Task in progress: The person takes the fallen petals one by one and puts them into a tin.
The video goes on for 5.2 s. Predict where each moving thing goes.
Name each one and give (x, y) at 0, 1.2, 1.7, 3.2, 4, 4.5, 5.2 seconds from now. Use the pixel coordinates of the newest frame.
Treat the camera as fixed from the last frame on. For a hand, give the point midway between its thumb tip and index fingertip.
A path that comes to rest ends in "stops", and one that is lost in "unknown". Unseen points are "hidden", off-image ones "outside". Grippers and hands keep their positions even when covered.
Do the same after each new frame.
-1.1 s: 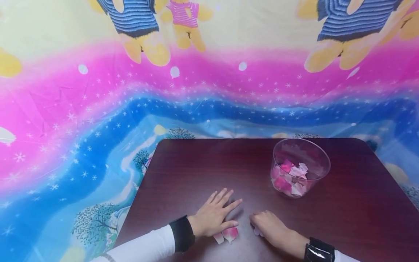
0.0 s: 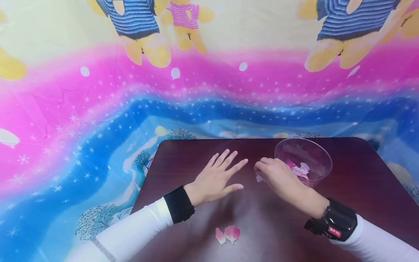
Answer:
narrow pink and white petal: (220, 236) (220, 236) (220, 236) (221, 236) (220, 228) (224, 203) (225, 193)
left hand: (246, 174) (266, 188) (247, 184) (223, 234) (218, 229) (227, 204) (230, 190)
right hand: (260, 176) (291, 158) (267, 165) (226, 221) (226, 219) (227, 202) (227, 192)

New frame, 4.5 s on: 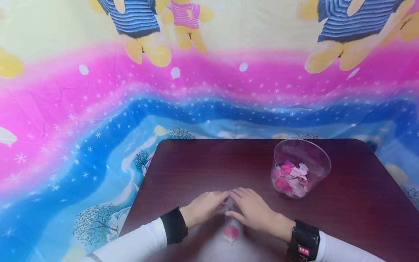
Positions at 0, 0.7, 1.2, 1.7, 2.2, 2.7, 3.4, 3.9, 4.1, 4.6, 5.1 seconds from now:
narrow pink and white petal: (224, 204) (225, 194) (227, 186) (228, 188) (244, 176) (281, 145) hidden hidden hidden hidden hidden
left hand: (226, 205) (229, 191) (231, 186) unknown
right hand: (226, 203) (227, 192) (231, 190) (232, 191) (248, 179) (286, 148) (293, 162) (281, 157) (268, 160) (245, 171) (235, 192)

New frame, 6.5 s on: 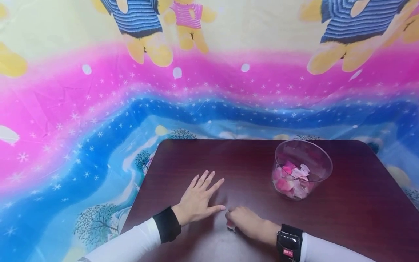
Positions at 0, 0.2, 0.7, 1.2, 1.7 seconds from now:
round pink and white petal: (230, 224) (231, 212) (237, 185) (246, 175) (278, 162)
left hand: (224, 193) (225, 191) (226, 180) unknown
right hand: (230, 224) (230, 212) (239, 187) (248, 176) (279, 160)

